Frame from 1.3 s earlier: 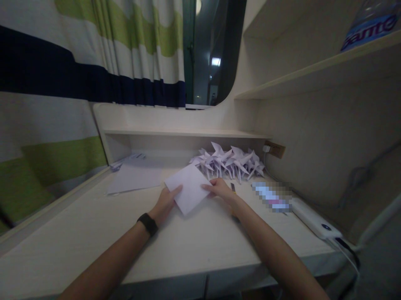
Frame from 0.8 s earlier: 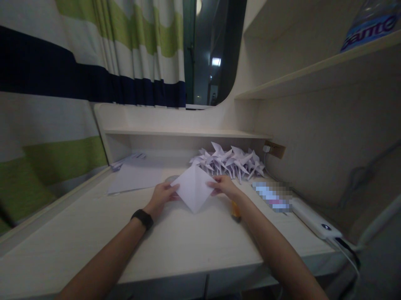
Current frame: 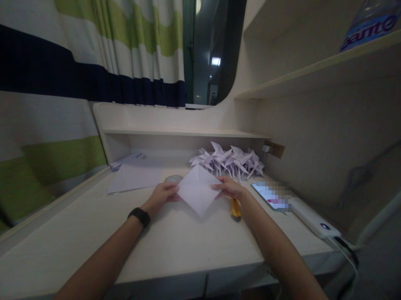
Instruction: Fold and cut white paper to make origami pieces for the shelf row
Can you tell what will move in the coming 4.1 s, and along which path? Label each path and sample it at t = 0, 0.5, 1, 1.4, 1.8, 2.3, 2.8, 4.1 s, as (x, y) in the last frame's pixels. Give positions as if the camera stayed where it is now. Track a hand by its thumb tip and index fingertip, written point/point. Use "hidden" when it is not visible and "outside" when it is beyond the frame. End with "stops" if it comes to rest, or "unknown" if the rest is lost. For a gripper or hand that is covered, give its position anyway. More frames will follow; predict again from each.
square sheet of white paper: (199, 190) (199, 191) (201, 200) (194, 192) (193, 194) (193, 202) (190, 198) (195, 203)
left hand: (182, 188)/(183, 189) (180, 188)/(183, 185) (183, 191)/(185, 185) (179, 183)/(171, 177) (184, 189)/(183, 188) (186, 189)/(186, 190) (183, 186)/(183, 190) (189, 190)/(189, 194)
right hand: (213, 188)/(209, 185) (214, 190)/(209, 185) (215, 199)/(205, 191) (207, 195)/(199, 184) (203, 194)/(195, 183) (200, 203)/(190, 193) (205, 195)/(195, 191) (196, 194)/(193, 193)

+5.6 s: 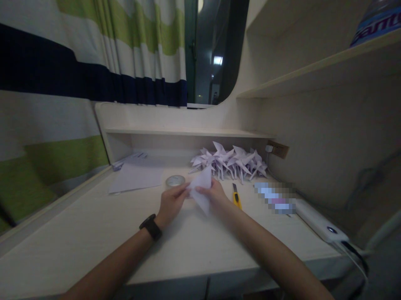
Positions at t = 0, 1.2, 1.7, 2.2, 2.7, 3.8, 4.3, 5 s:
square sheet of white paper: (201, 188) (202, 194) (203, 198) (199, 205) (197, 206) (192, 210) (193, 209) (194, 202)
left hand: (189, 190)/(190, 184) (190, 190)/(192, 186) (191, 189)/(193, 188) (193, 192)/(196, 189) (193, 192)/(195, 188) (193, 193)/(196, 192) (192, 192)/(195, 192) (187, 188)/(191, 185)
right hand: (196, 189)/(200, 179) (203, 179)/(204, 180) (207, 177)/(210, 179) (202, 181)/(205, 185) (202, 179)/(208, 185) (205, 179)/(205, 180) (207, 177)/(208, 179) (203, 181)/(204, 181)

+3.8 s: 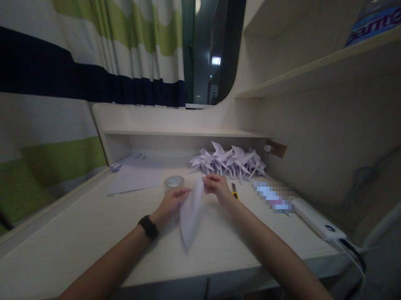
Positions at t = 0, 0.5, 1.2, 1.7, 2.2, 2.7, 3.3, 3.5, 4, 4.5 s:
square sheet of white paper: (191, 211) (192, 209) (193, 202) (195, 203) stops
left hand: (192, 194)/(195, 192) (191, 192)/(194, 192) (185, 189)/(190, 185) stops
right hand: (203, 179)/(204, 180) (206, 177)/(207, 179) (201, 181)/(203, 181) (205, 176)/(208, 181) (207, 175)/(209, 179) (208, 173)/(210, 178) stops

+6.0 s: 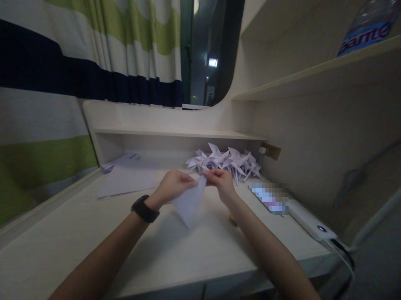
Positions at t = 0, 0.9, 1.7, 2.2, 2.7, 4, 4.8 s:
square sheet of white paper: (190, 202) (190, 204) (192, 217) (190, 211) (188, 207) (181, 207) (172, 201)
left hand: (197, 183)/(195, 186) (193, 183)/(190, 189) (196, 195)/(191, 203) (193, 191)/(190, 198) (190, 188)/(187, 194) (185, 184)/(183, 188) (172, 178)/(166, 184)
right hand: (204, 172)/(205, 176) (196, 174)/(198, 182) (197, 184)/(199, 188) (193, 184)/(196, 192) (190, 186)/(195, 195) (184, 198)/(189, 203) (184, 206)/(188, 212)

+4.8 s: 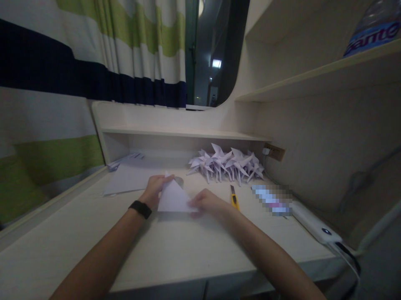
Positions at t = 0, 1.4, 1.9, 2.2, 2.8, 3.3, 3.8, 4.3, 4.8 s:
square sheet of white paper: (175, 199) (185, 202) (181, 199) (174, 189) (190, 199) (193, 223) (197, 219) (204, 210) (201, 208)
left hand: (176, 177)/(170, 183) (186, 179)/(184, 185) (181, 178)/(178, 183) (169, 172)/(165, 175) (187, 181)/(185, 184) (189, 209)/(188, 211) (192, 208)/(190, 212) (176, 204)/(175, 208) unknown
right hand: (187, 204)/(191, 211) (190, 198)/(193, 201) (195, 198)/(195, 201) (204, 194)/(201, 196) (203, 196)/(205, 199) (203, 209)/(202, 210) (207, 206)/(207, 206) (215, 199)/(215, 199) (210, 198)/(211, 199)

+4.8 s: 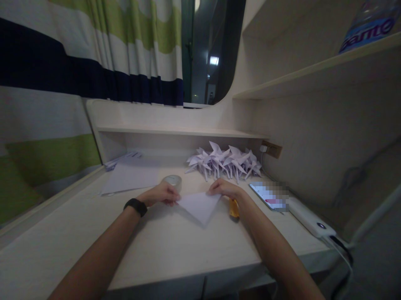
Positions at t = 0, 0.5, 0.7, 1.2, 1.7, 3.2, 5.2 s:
square sheet of white paper: (200, 206) (200, 199) (199, 198) (190, 216) (187, 204) (193, 181) (193, 182)
right hand: (209, 195)/(209, 197) (211, 185)/(212, 186) (211, 186)/(210, 186) (204, 198)/(203, 198) (212, 185)/(210, 185) (195, 189)/(198, 194) (198, 185)/(202, 189)

